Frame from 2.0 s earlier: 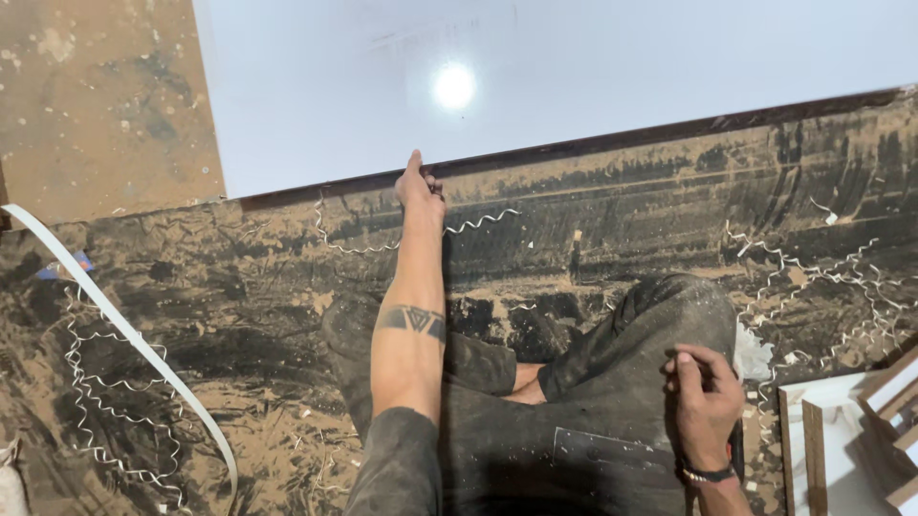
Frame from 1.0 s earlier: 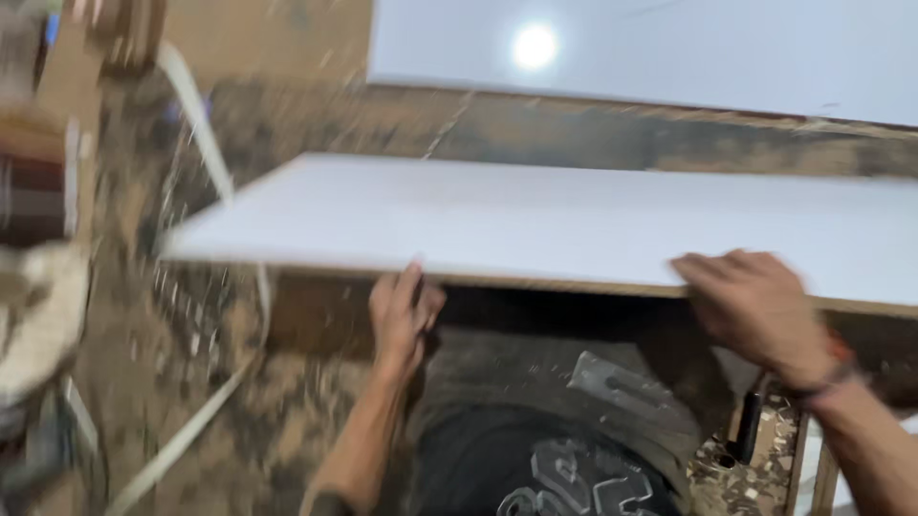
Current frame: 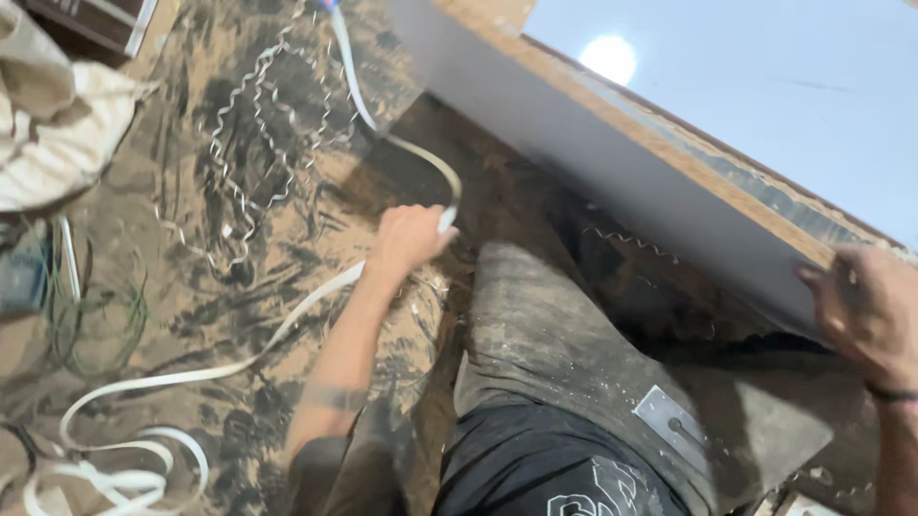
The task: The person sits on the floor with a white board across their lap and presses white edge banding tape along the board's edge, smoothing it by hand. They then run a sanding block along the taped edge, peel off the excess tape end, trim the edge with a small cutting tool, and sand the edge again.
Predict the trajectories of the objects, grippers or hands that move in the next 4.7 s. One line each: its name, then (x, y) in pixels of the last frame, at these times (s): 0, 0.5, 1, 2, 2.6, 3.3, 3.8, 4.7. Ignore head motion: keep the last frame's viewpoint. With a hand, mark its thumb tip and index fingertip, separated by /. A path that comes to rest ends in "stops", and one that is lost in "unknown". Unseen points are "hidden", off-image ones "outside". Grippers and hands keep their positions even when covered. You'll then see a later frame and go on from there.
long white laminated board: (674, 193) (799, 271) (780, 316) (783, 186) (747, 182) (762, 165) (760, 160) (737, 164)
white edge banding tape: (448, 218) (790, 316) (728, 279) (677, 232) (665, 167) (666, 171) (663, 155) (647, 94)
left hand: (460, 228)/(439, 218) (774, 333)/(781, 293) (669, 256)/(681, 231) (613, 196)/(601, 192) (592, 161)/(582, 181) (601, 154)/(604, 167) (598, 159)/(595, 172) (587, 159)/(591, 175)
right hand: (806, 273)/(838, 273) (845, 326)/(847, 264) outside (876, 323)/(877, 301) (813, 287)/(778, 273) (841, 279)/(809, 263) (819, 266)/(803, 261) outside/(909, 329)

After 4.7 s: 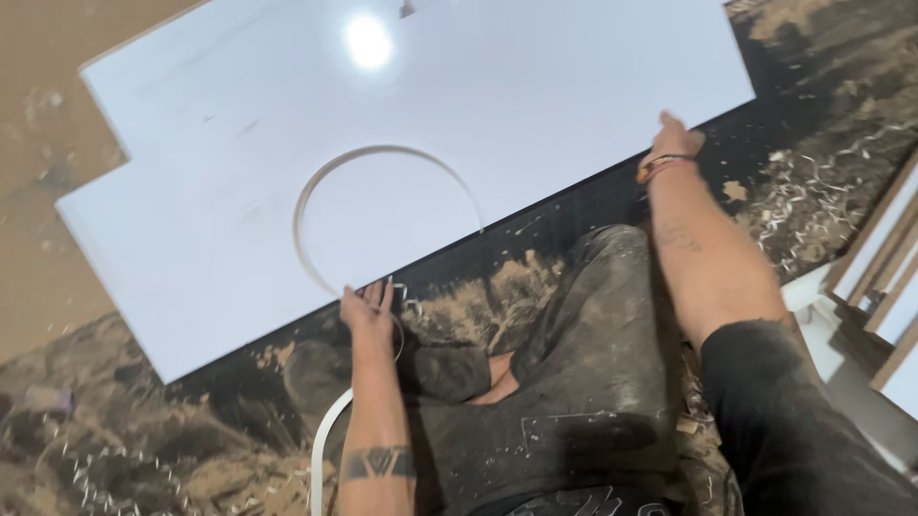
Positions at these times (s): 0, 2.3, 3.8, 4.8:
long white laminated board: (423, 158) (432, 354) (405, 350) (447, 323)
white edge banding tape: (308, 193) (431, 351) (356, 341) (396, 312)
left hand: (335, 276)/(360, 266) (391, 403)/(363, 392) (195, 424)/(185, 398) (123, 451)/(109, 431)

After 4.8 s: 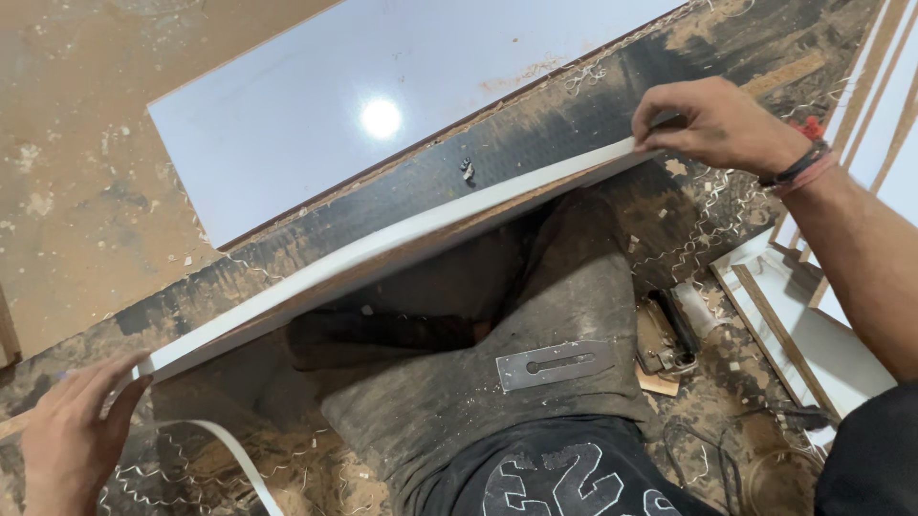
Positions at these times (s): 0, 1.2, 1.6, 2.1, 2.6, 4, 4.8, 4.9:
long white laminated board: (416, 255) (341, 265) (340, 270) (334, 272) (320, 287) (367, 259) (341, 272) (334, 271)
white edge banding tape: (373, 244) (290, 228) (303, 255) (334, 256) (441, 212) (393, 239) (358, 247) (349, 252)
metal iron with black handle: (664, 333) (664, 333) (664, 333) (664, 333) (664, 333) (782, 202) (712, 108) (697, 111)
left hand: (146, 380)/(137, 360) (69, 362)/(67, 348) (67, 373)/(61, 360) (92, 368)/(91, 345) (412, 258)/(421, 209) (630, 141)/(623, 138) (601, 146)/(592, 143) (577, 156)/(567, 154)
right hand: (641, 147)/(636, 132) (550, 165)/(539, 152) (559, 162)/(550, 159) (614, 143)/(612, 140) (692, 115)/(680, 100) (818, 161)/(799, 190) (710, 23)/(717, 45) (687, 27)/(697, 42)

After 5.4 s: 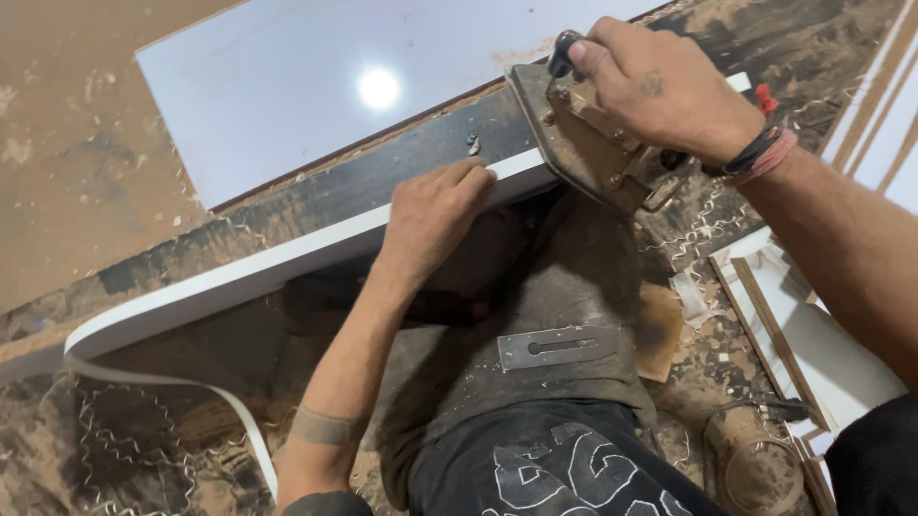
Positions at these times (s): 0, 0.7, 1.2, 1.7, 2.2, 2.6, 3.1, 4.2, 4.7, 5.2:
long white laminated board: (330, 251) (302, 262) (304, 264) (337, 248) (303, 263) (322, 255) (244, 283) (317, 257) (288, 265) (235, 284)
white edge banding tape: (330, 234) (293, 245) (299, 246) (418, 197) (413, 201) (389, 211) (245, 261) (240, 225) (252, 262) (223, 268)
metal iron with black handle: (591, 136) (594, 128) (715, 88) (517, 170) (772, 79) (556, 142) (263, 258) (411, 198) (339, 232) (234, 275)
left hand: (487, 185)/(482, 181) (410, 207)/(400, 206) (410, 210)/(401, 209) (405, 211)/(397, 206) (408, 211)/(398, 206) (384, 220)/(374, 216) (244, 271)/(224, 273) (208, 260)/(180, 243) (214, 284)/(202, 272) (215, 281)/(196, 269)
right hand: (585, 49)/(601, 63) (598, 66)/(593, 71) (736, 21)/(735, 43) (473, 117)/(477, 112) outside/(792, 35) (574, 73)/(582, 76) (235, 193)/(257, 170) (480, 105)/(494, 98) (398, 146)/(409, 136) (215, 213)/(240, 187)

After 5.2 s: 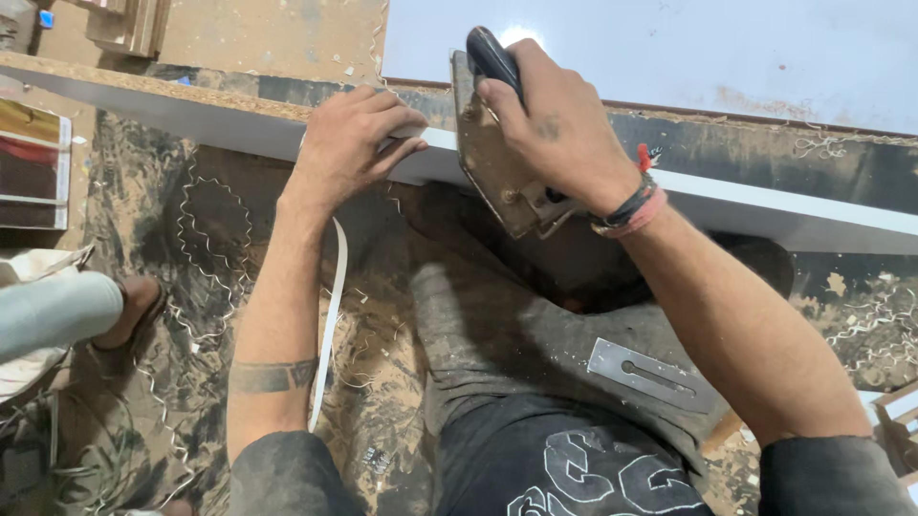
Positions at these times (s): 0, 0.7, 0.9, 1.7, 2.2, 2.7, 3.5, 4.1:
long white laminated board: (438, 158) (509, 176) (500, 171) (414, 162) (469, 164) (444, 164) (423, 159) (433, 164)
white edge banding tape: (438, 138) (544, 104) (482, 150) (412, 134) (458, 144) (457, 151) (419, 138) (439, 149)
metal iron with black handle: (509, 151) (812, 184) (795, 191) (466, 145) (652, 170) outside (501, 157) (823, 188)
left hand: (424, 145)/(416, 124) (505, 108)/(495, 82) (434, 137)/(430, 117) (405, 143)/(399, 123) (398, 141)/(396, 120) (373, 147)/(372, 126) (399, 145)/(395, 122) (378, 149)/(375, 127)
right hand: (493, 85)/(515, 75) (857, 143)/(860, 136) (836, 148)/(840, 141) (442, 83)/(465, 64) (650, 117)/(661, 96) outside (477, 100)/(500, 88) (834, 143)/(839, 136)

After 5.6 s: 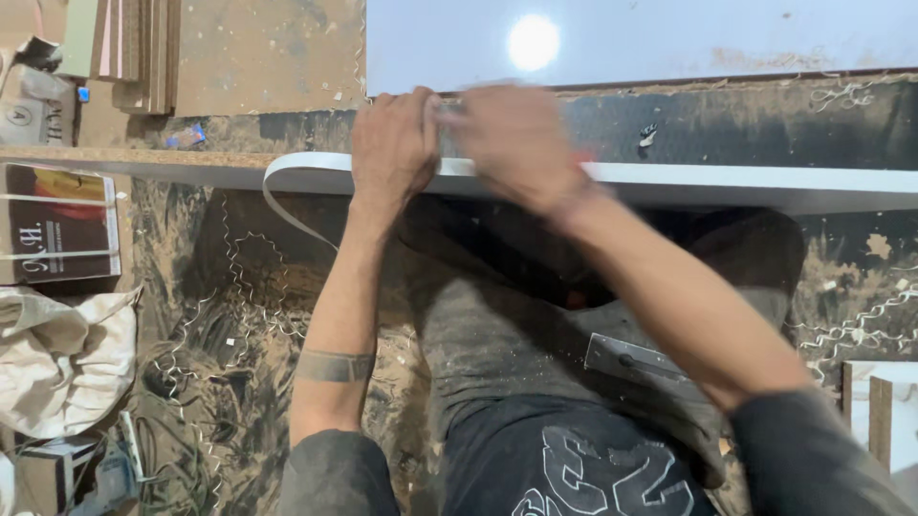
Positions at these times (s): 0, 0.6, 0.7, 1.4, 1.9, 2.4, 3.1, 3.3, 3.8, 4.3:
long white laminated board: (438, 179) (451, 181) (444, 182) (453, 176) (487, 176) (480, 183) (510, 185) (499, 187) (507, 182) (511, 179)
white edge banding tape: (452, 168) (459, 173) (446, 175) (525, 175) (514, 169) (506, 178) (536, 181) (511, 181) (529, 179) (537, 178)
left hand: (430, 108)/(428, 104) (486, 120)/(462, 82) (601, 133)/(575, 73) (511, 151)/(491, 65) (480, 152)/(482, 69) (654, 233)/(700, 146) (527, 193)/(534, 130) (516, 197)/(506, 155) (521, 198)/(525, 142) (518, 200)/(522, 139)
right hand: (459, 115)/(477, 116) outside/(907, 137) outside/(917, 142) (856, 123)/(876, 81) (744, 140)/(761, 94) outside (798, 124)/(813, 85) (522, 135)/(533, 89) outside outside

